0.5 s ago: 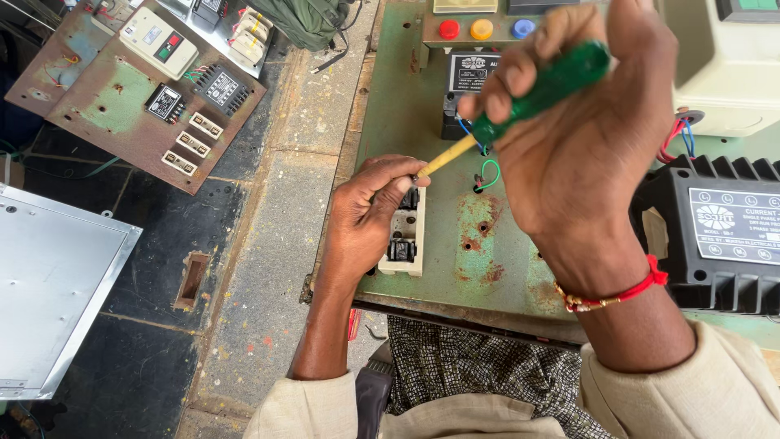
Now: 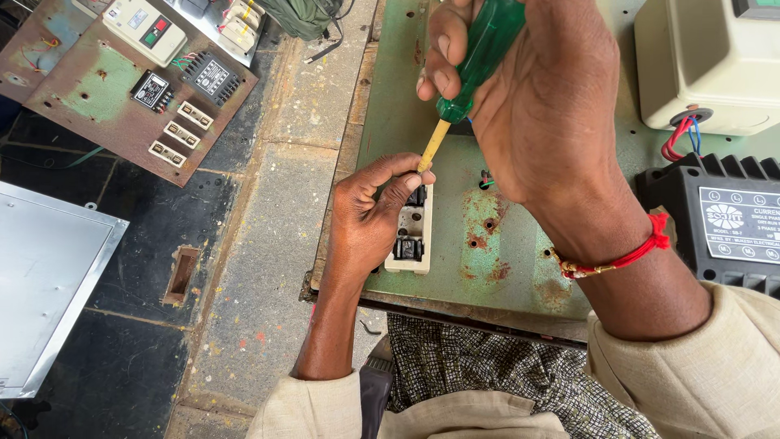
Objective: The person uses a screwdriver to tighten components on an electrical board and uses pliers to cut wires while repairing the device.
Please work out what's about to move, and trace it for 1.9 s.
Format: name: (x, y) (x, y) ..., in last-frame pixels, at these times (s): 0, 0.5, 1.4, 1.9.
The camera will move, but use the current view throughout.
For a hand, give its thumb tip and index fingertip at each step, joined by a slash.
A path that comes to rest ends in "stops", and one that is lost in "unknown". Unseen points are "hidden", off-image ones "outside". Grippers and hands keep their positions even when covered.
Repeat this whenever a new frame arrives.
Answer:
green-handled screwdriver with yellow shaft: (466, 88) (431, 91) (418, 82) (419, 77)
left hand: (419, 178)/(424, 162) (421, 180)/(423, 160) (422, 159)/(423, 155) (435, 160)/(431, 165)
right hand: outside/(486, 47) outside/(410, 56) (416, 107)/outside (403, 101)/outside

